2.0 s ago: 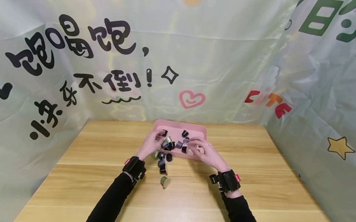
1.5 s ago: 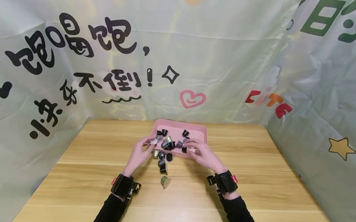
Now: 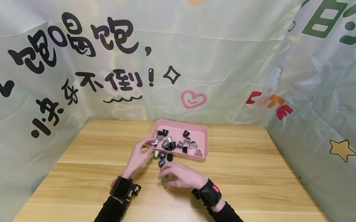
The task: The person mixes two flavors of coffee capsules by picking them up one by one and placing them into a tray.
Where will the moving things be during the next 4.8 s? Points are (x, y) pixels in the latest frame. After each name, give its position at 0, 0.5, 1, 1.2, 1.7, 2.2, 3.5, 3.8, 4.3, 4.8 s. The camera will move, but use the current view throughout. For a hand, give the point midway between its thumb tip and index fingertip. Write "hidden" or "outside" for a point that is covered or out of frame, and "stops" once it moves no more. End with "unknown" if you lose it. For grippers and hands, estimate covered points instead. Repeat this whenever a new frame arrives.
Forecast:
olive green coffee capsule: (165, 181) (165, 181) (165, 182) (165, 183) (165, 181) (169, 170) (185, 140) (187, 133) (188, 130) (188, 133)
right hand: (165, 184) (165, 186) (165, 188) (165, 188) (165, 187) (168, 174) (185, 141) (187, 134) (189, 131) (189, 137)

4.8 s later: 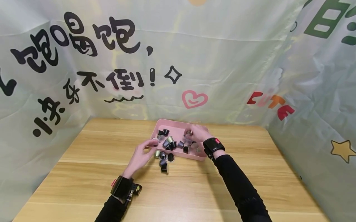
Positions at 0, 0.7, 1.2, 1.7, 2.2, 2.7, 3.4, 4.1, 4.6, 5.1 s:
olive green coffee capsule: (189, 133) (188, 133) (186, 130) (182, 135) stops
left hand: (159, 146) (159, 147) (159, 147) (159, 147) (167, 155) (172, 167) (173, 170) (172, 172) stops
right hand: (190, 137) (190, 135) (188, 134) (183, 134) (182, 138) (186, 143) (189, 144) stops

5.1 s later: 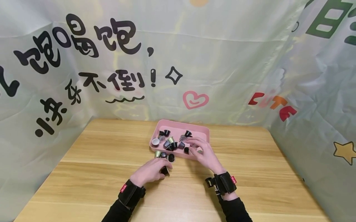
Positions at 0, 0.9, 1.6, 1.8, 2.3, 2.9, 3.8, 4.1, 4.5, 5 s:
black coffee capsule: (165, 171) (164, 173) (164, 172) (165, 171) (168, 169) (165, 160) (167, 141) (170, 134) (172, 130) (173, 130)
left hand: (171, 174) (167, 176) (169, 176) (169, 175) (172, 172) (172, 162) (173, 143) (176, 136) (179, 131) (179, 132)

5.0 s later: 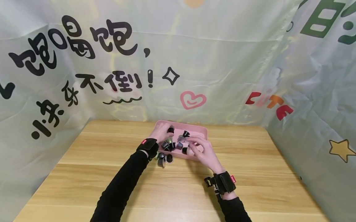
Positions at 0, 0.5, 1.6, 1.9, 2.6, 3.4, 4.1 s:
black coffee capsule: (171, 130) (173, 138) stops
left hand: (176, 133) (175, 130) (160, 144) (158, 145) stops
right hand: (191, 143) (191, 144) (186, 146) (186, 146) (175, 156) (168, 167) (171, 165)

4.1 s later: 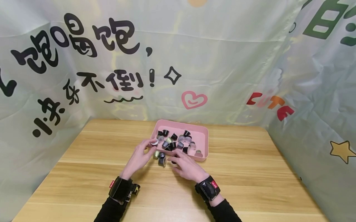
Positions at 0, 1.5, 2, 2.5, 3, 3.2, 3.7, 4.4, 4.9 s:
black coffee capsule: (174, 162) (178, 159) (184, 148) (192, 141) (197, 140) stops
left hand: (159, 146) (162, 149) (163, 151) (165, 156) (167, 159) (167, 160) (167, 162) stops
right hand: (172, 165) (176, 162) (183, 149) (192, 142) (198, 140) stops

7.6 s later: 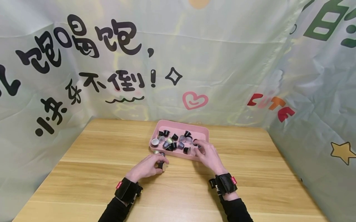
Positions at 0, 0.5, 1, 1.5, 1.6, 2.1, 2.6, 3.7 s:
dark gray coffee capsule: (162, 166) (162, 166) (161, 167) (161, 164) (160, 163) (159, 159) (159, 150) (165, 133)
left hand: (168, 169) (168, 170) (168, 172) (168, 169) (169, 168) (168, 162) (167, 153) (171, 137)

